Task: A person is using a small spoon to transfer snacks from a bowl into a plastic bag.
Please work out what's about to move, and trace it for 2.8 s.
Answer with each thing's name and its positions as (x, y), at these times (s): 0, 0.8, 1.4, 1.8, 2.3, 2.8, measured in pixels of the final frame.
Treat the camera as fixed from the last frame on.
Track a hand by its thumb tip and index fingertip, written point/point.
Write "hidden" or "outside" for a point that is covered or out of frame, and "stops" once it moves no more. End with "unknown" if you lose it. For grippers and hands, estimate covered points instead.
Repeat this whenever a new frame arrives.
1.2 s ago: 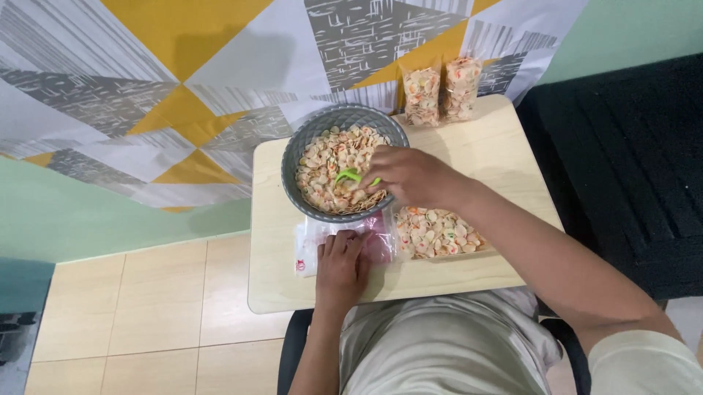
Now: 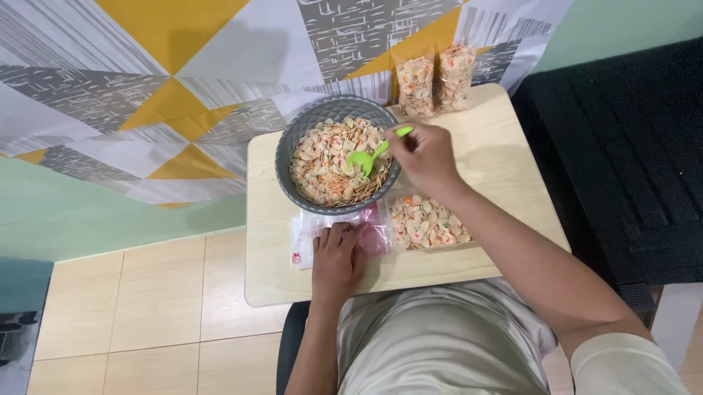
green plastic spoon: (377, 151) (422, 154) (464, 193) (495, 207) (483, 195) (370, 170)
right hand: (387, 135)/(381, 135) (463, 124)/(456, 127) (497, 197)/(488, 195) (532, 192)/(524, 195) (522, 181)/(515, 184) (377, 156)/(374, 159)

